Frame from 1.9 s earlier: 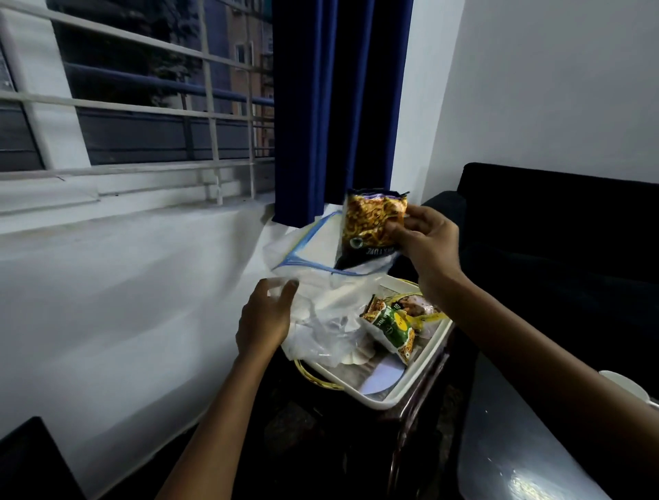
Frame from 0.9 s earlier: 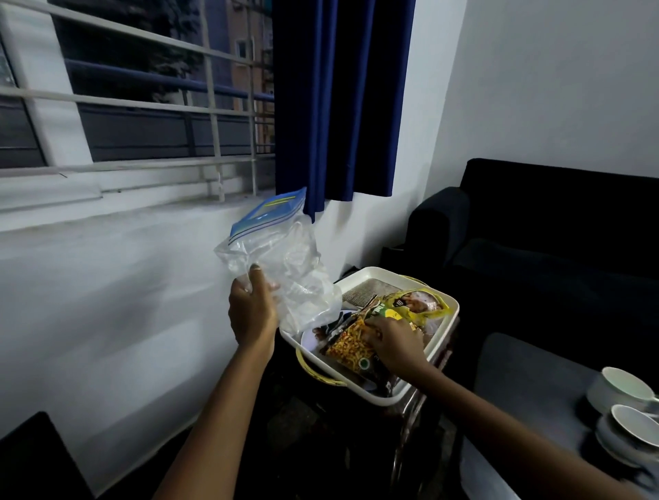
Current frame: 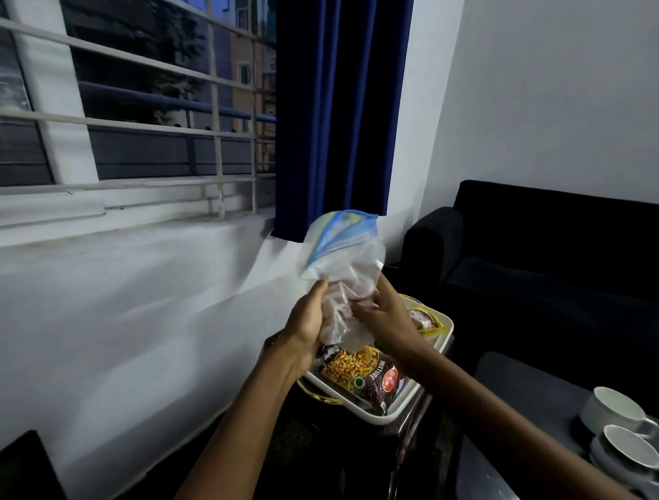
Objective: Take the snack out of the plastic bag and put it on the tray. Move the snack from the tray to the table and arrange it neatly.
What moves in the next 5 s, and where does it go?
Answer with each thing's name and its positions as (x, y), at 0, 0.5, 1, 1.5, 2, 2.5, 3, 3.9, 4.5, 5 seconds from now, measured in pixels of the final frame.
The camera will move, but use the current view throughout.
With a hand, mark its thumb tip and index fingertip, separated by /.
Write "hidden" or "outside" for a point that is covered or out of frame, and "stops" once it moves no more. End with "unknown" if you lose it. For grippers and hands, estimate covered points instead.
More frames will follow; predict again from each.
clear zip bag with blue seal: (344, 270) (369, 270) (379, 279) (524, 372) outside hidden hidden hidden hidden hidden
left hand: (326, 278)/(352, 287) (382, 324)/(361, 250) (383, 324)/(373, 286) (524, 394)/(527, 334) outside unknown
right hand: (348, 303)/(351, 267) (396, 306)/(374, 289) (416, 314)/(432, 253) (526, 404)/(535, 350) outside unknown

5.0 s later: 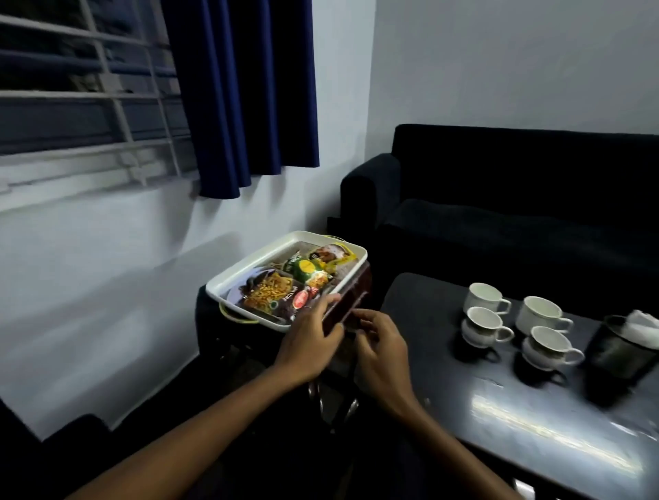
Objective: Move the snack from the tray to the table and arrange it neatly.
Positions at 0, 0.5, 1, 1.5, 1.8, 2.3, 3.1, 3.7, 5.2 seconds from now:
brown Mixture snack packet: (278, 294) (278, 294) (288, 290) (310, 270) (345, 306) (349, 303) (340, 305) (388, 321) (472, 384)
left hand: (341, 323)/(341, 294) (295, 319)/(278, 287) (299, 315)/(278, 287) (314, 280)/(295, 243) (348, 296)/(338, 281) (347, 285)/(337, 285) (314, 266)/(320, 272) (379, 330)/(374, 331) (467, 406)/(477, 368)
right hand: (359, 331)/(351, 311) (308, 289)/(319, 286) (299, 286)/(304, 292) (316, 267)/(313, 259) (348, 282)/(343, 269) (355, 303)/(371, 282) (349, 333)/(348, 317) (396, 348)/(396, 338) (475, 403)/(485, 368)

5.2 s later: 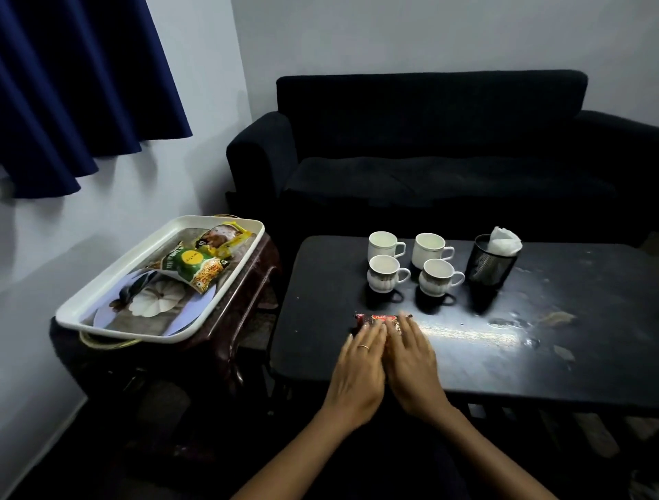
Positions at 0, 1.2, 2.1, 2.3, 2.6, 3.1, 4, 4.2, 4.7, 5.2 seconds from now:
green snack packet: (192, 265) (192, 265) (192, 265) (188, 262) (170, 267) (217, 251) (304, 306) (343, 336) (437, 310) (443, 331)
left hand: (378, 354)/(381, 316) (329, 322)/(333, 298) (193, 295)/(174, 281) (190, 293)/(177, 286) (181, 271)/(187, 284) (215, 257)/(222, 257) (296, 284)/(300, 277) (345, 316)/(349, 309) (403, 309)/(387, 282) (405, 332)/(390, 299)
right hand: (385, 347)/(388, 312) (336, 314)/(333, 293) (194, 285)/(208, 265) (194, 288)/(207, 270) (174, 294)/(186, 278) (234, 256)/(246, 250) (306, 264)/(311, 259) (341, 295)/(344, 285) (458, 301)/(459, 299) (463, 340)/(478, 336)

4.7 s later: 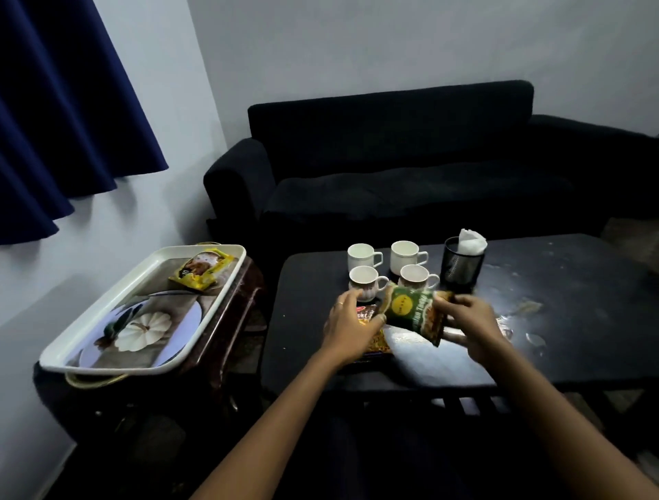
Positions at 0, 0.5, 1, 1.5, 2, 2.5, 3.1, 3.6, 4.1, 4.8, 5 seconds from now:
green snack packet: (414, 311) (423, 331) (404, 326) (394, 318) (408, 321) stops
yellow soya chunks packet: (203, 268) (203, 268) (203, 268) (203, 268) (203, 268) (202, 266) (225, 253) (293, 266) (287, 301) (276, 303) (277, 302)
left hand: (381, 314)/(365, 290) (387, 336)/(371, 306) (375, 337)/(361, 305) (363, 329)/(350, 299) (268, 289)/(262, 269) (212, 282)/(183, 271) (219, 276)/(197, 258) (277, 297)/(268, 279) (258, 287)/(273, 287) (249, 294)/(256, 293) (247, 294)/(254, 291)
right hand: (431, 301)/(432, 299) (442, 338)/(455, 332) (403, 331)/(402, 308) (391, 325)/(387, 297) (283, 296)/(275, 278) (217, 264)/(229, 248) (239, 243)/(236, 241) (314, 242)/(306, 242) (300, 258)/(286, 256) (307, 269)/(301, 273) (309, 266)/(303, 270)

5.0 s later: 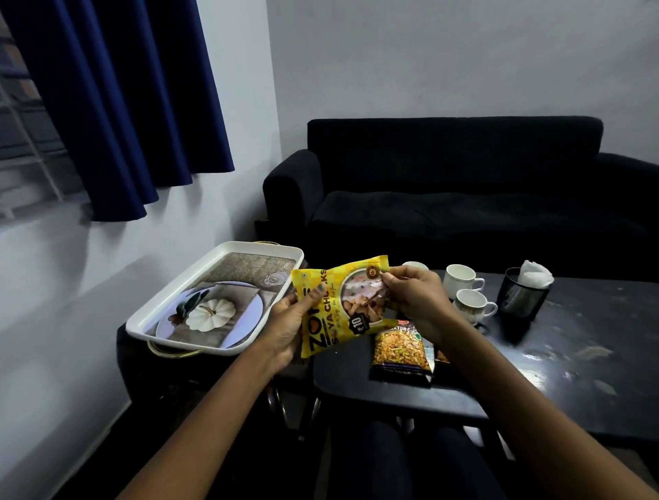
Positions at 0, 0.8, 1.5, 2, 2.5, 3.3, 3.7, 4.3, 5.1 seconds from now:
yellow soya chunks packet: (344, 305) (329, 294) (348, 320) (373, 321) (435, 337) (534, 382) (531, 379) (519, 360) (507, 361)
left hand: (324, 292)/(324, 291) (311, 286)/(309, 285) (332, 290)/(321, 269) (355, 299)/(348, 297) (402, 328)/(399, 323) (473, 347)/(477, 342) (483, 343)/(469, 319) (482, 349)/(464, 317) (437, 346)/(419, 318)
right hand: (382, 275)/(377, 278) (385, 298)/(378, 305) (356, 303)/(359, 292) (387, 311)/(389, 302) (428, 325)/(432, 320) (539, 348)/(571, 341) (502, 361)/(510, 341) (488, 348)/(496, 325) (448, 348)/(459, 323)

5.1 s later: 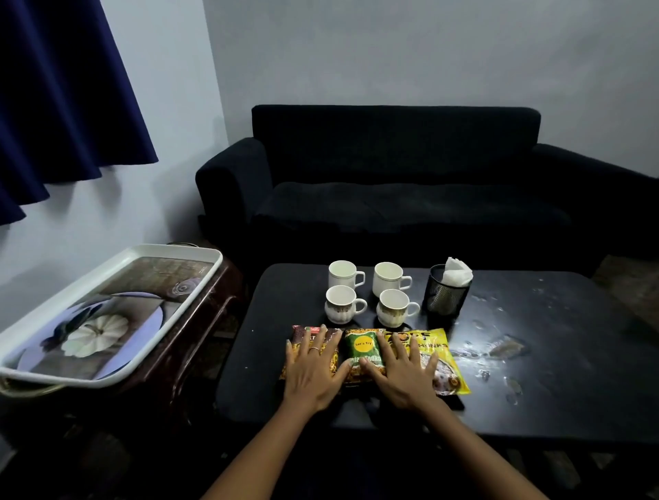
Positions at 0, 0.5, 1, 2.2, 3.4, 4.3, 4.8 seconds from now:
patterned white teacup: (393, 307) (392, 304) (391, 307) (378, 308) stops
plain white mug: (343, 274) (343, 274) (343, 274) (345, 272) (329, 269) (324, 276) (324, 276)
plain white mug: (387, 277) (387, 277) (387, 277) (385, 275) (362, 275) (361, 281) (361, 281)
left hand: (350, 355)/(337, 324) (355, 303)/(327, 275) (346, 306)/(333, 282) (357, 273)/(334, 255) (332, 269)/(319, 250) (350, 370)/(348, 333) (356, 372)/(348, 336)
right hand: (362, 356)/(379, 328) (385, 306)/(402, 284) (382, 310)/(395, 292) (376, 274)/(393, 262) (361, 270)/(375, 251) (387, 360)/(408, 337) (369, 373)/(382, 354)

